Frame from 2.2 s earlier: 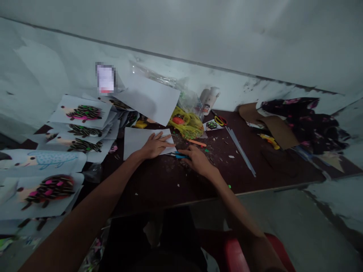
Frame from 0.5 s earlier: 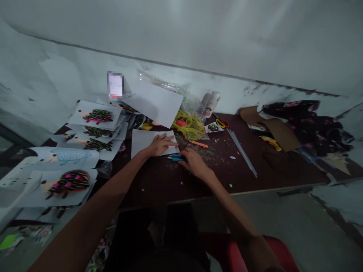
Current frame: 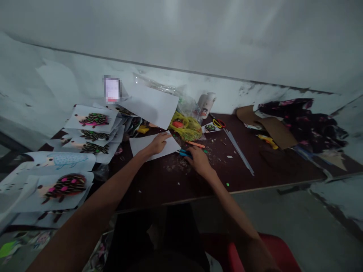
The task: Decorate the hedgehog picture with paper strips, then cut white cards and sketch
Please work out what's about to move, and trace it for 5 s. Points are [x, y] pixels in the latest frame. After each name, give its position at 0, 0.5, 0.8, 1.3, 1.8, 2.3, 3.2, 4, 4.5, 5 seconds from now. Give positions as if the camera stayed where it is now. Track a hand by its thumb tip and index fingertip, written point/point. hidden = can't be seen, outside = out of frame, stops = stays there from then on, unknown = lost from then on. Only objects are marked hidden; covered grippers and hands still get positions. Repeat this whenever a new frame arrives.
blue utility knife: [184, 153] [183, 154] [180, 151] [179, 148] [181, 150] [181, 150] [179, 154] [174, 156] [171, 160] [168, 162]
left hand: [164, 142]/[172, 136] [160, 145]/[164, 140] [161, 143]/[162, 137] [161, 143]/[159, 136] [164, 147]/[167, 140] stops
right hand: [185, 157]/[185, 153] [183, 157]/[183, 153] [181, 155]/[180, 150] [180, 151]/[180, 147] [182, 153]/[180, 148] [181, 154]/[179, 149] [179, 157]/[177, 152] [175, 160]/[173, 155] [172, 163]/[169, 158] [170, 165]/[167, 161]

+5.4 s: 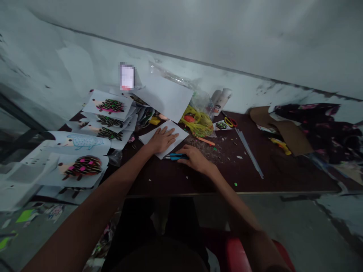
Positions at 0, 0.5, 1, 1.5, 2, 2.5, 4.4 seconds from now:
blue utility knife: [177, 157] [176, 160] [202, 148] [210, 144] [222, 150] stops
white paper card: [163, 139] [163, 139] [163, 139] [167, 140] [167, 138] [170, 129] [144, 110]
white paper card: hidden hidden hidden hidden hidden [161, 153] [187, 113]
left hand: [174, 140]/[178, 134] [173, 140]/[178, 134] [168, 138]/[173, 136] [161, 134]/[160, 128] [157, 132]/[157, 131] [162, 121]/[157, 124] [126, 107]/[125, 109]
right hand: [177, 160]/[173, 156] [177, 163]/[173, 158] [203, 151]/[202, 147] [214, 147]/[212, 142] [184, 137]/[185, 137] [183, 129]/[185, 135] [193, 120]/[192, 122]

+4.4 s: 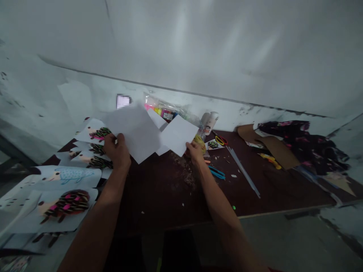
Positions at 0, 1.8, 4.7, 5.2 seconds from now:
white paper card: [138, 136] [156, 141] [161, 150] [156, 154]
white paper card: [179, 135] hidden [225, 156] [194, 128]
large white paper sheet: [157, 122] hidden [230, 168] [230, 168]
left hand: [119, 135]/[119, 137] [144, 141]/[143, 141] [149, 147]/[148, 147] [142, 149]/[144, 146]

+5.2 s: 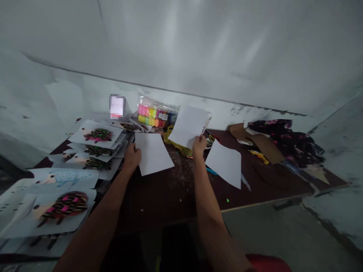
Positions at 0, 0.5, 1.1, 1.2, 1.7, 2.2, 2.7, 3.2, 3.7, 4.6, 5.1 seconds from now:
white paper card: [153, 153] [156, 157] [157, 159] [157, 159] [162, 156] [162, 153] [165, 155] [164, 145] [161, 160] [159, 161] [159, 161]
white paper card: [189, 127] [164, 124] [165, 131] stops
left hand: [139, 149]/[140, 146] [143, 150]/[146, 149] [147, 154]/[149, 151] [146, 155]/[149, 152] [142, 163]/[151, 161] [151, 156]/[148, 161] [153, 157]/[150, 162] [154, 149]/[151, 155] [151, 152]/[150, 154] [149, 156]/[150, 155] [148, 156]/[149, 155]
right hand: [196, 137]/[193, 136] [173, 130]/[174, 126] [175, 155]/[171, 154] [172, 163]/[165, 158] [170, 162]/[173, 167] [171, 155]/[170, 152] [153, 161]/[153, 161] [161, 156]/[159, 155] [185, 160]/[182, 160] [158, 174]/[158, 175] [159, 173]/[157, 175]

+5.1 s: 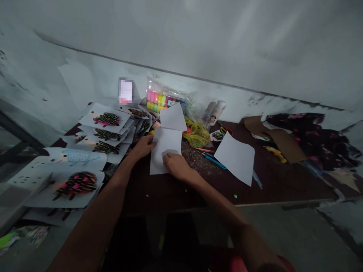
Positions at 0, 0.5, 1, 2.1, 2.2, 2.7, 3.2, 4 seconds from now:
white paper card: [166, 150] [167, 151] [166, 151] [169, 153] [169, 152] [172, 154] [171, 155] [170, 145]
left hand: [155, 144]/[157, 144] [156, 144]/[157, 144] [157, 143]/[159, 141] [161, 157]/[157, 155] [162, 155]/[160, 153] [161, 152]/[162, 146] [161, 151]/[160, 145] [164, 137]/[161, 136]
right hand: [165, 162]/[164, 164] [189, 155]/[190, 154] [201, 157]/[200, 160] [179, 157]/[184, 163] [181, 153]/[185, 158] [185, 154]/[188, 150] [177, 151]/[179, 149] [179, 141]/[182, 146]

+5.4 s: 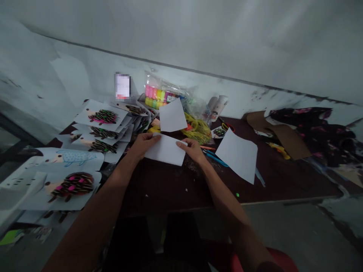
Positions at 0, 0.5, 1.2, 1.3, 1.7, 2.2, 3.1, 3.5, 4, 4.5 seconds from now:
right hand: [175, 143]/[178, 147] [177, 140]/[183, 149] [183, 139]/[185, 141] [183, 139]/[185, 137] [181, 140]/[184, 139] [184, 138]/[185, 142] [179, 145]/[176, 143] stops

